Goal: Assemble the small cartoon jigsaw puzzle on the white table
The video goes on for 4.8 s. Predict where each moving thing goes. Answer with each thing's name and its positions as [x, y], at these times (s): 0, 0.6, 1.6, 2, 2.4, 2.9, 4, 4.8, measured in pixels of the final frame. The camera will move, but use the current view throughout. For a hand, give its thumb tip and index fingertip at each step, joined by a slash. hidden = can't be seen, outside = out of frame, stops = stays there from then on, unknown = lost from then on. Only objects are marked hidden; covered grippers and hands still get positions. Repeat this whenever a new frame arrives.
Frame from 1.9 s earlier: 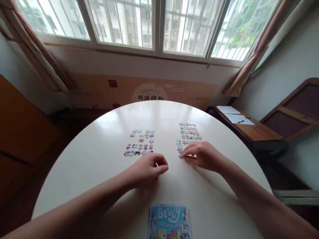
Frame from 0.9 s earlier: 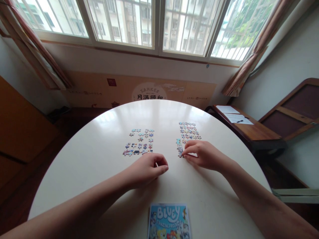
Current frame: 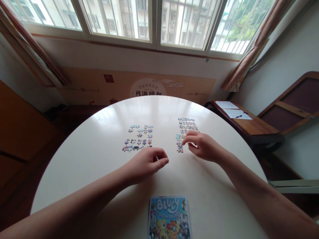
left hand: [170, 161]/[167, 166] [167, 161]/[165, 165] [169, 163]/[167, 166] [169, 164]/[168, 167] [167, 166]/[166, 169] [165, 172]/[167, 175] [165, 175]/[166, 178] [167, 171]/[166, 175]
right hand: [190, 145]/[183, 147] [185, 151]/[182, 149] [186, 151]/[184, 152] [186, 148]/[184, 148] [191, 134]/[196, 146] [185, 151]/[180, 149] [182, 149]/[181, 150] [188, 138]/[187, 146]

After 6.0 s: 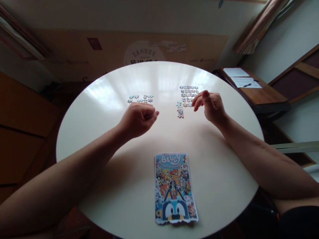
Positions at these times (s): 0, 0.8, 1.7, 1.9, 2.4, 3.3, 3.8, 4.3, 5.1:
dark multicolored puzzle piece: [138, 105] [138, 105] [136, 108] [129, 108] [107, 115] [145, 110] [169, 129] [169, 131] [181, 121]
left hand: [158, 114]/[141, 121] [110, 76]/[111, 96] [127, 107]/[138, 109] [120, 109]/[130, 111] [104, 117]/[106, 115] [141, 111]/[143, 111] [167, 127]/[168, 122] [170, 129]/[163, 126] [166, 123]/[157, 124]
right hand: [208, 91]/[195, 113] [208, 88]/[193, 106] [201, 94]/[190, 111] [200, 94]/[190, 112] [197, 96]/[191, 111] [185, 107]/[185, 117] [177, 128]/[173, 130] [174, 132]/[172, 134] [184, 122]/[182, 123]

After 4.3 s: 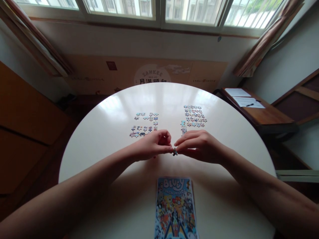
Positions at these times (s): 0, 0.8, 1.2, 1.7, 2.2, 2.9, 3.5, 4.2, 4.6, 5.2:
dark multicolored puzzle piece: [175, 151] [187, 140] [185, 140] [185, 140] [184, 139] [185, 138] [185, 138] [187, 138] [187, 136] [185, 138]
left hand: [176, 149]/[169, 145] [172, 143]/[163, 143] [172, 146]/[162, 146] [172, 148]/[164, 149] [172, 149]/[164, 150] [172, 149]/[164, 150] [172, 148]/[163, 150] [172, 148]/[165, 148] [172, 149]/[165, 149] [117, 98]/[115, 103]
right hand: [180, 153]/[178, 154] [190, 141]/[187, 142] [188, 141]/[185, 142] [189, 140]/[185, 141] [186, 141]/[184, 142] [187, 138]/[184, 139] [192, 132]/[188, 132] [190, 139]/[186, 138] [190, 138]/[186, 137] [193, 125]/[189, 124]

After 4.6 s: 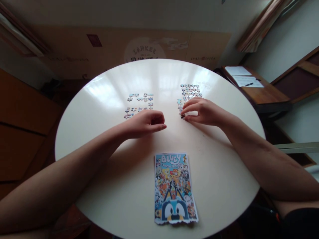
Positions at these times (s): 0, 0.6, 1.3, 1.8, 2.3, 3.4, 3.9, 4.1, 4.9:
pale blue puzzle piece: [146, 94] [146, 94] [146, 94] [146, 94] hidden hidden [169, 119] [174, 124] [180, 123]
left hand: [167, 129]/[161, 130] [102, 75]/[100, 82] [113, 83]/[116, 86] [117, 92]/[122, 89] [138, 97]/[142, 98] [164, 122]/[165, 123] [166, 121]/[166, 123] [169, 125]/[173, 127] [176, 125]/[178, 126]
right hand: [186, 119]/[182, 118] [189, 104]/[184, 103] [194, 102]/[191, 100] [195, 101]/[191, 100] [194, 99]/[189, 100] [191, 100]/[186, 100] [185, 114]/[179, 115] [184, 117]/[179, 118] [185, 117]/[179, 120]

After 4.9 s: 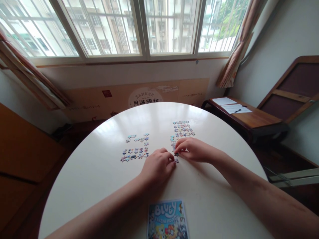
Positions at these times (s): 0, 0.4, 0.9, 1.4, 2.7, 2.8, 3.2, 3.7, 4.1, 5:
left hand: [173, 163]/[174, 163] [173, 161]/[175, 162] [175, 158]/[177, 157] [175, 159]/[176, 162] [152, 146]/[151, 153] [151, 145]/[150, 153] [150, 143]/[143, 153] [141, 133]/[130, 146] [121, 126]/[114, 138] [126, 135]/[125, 138]
right hand: [180, 153]/[175, 157] [181, 153]/[175, 157] [180, 155]/[175, 158] [180, 155]/[175, 157] [181, 143]/[188, 148] [182, 142]/[190, 148] [181, 144]/[179, 145] [183, 139]/[181, 143] [183, 138]/[182, 143] [181, 141]/[180, 145]

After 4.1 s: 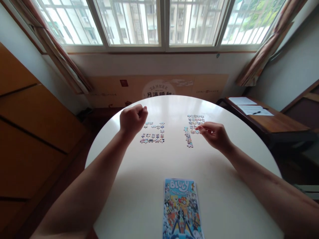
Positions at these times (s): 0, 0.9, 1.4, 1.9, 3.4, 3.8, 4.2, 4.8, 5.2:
pink and purple puzzle piece: [142, 141] [142, 141] [142, 141] [142, 141] [142, 142] [140, 143] [138, 148] [180, 155] [179, 153]
left hand: [145, 109]/[139, 119] [145, 120]/[144, 122] [145, 116]/[144, 117] [144, 118]/[144, 120] [137, 143]/[141, 141] [137, 143]/[139, 143] [136, 150]/[137, 148] [181, 153]/[174, 154] [172, 150]/[175, 151]
right hand: [199, 128]/[197, 132] [197, 130]/[195, 134] [197, 130]/[195, 134] [196, 133]/[195, 136] [197, 132]/[195, 135] [197, 132]/[194, 135] [197, 131]/[195, 134] [196, 130]/[194, 134] [191, 138]/[191, 142]

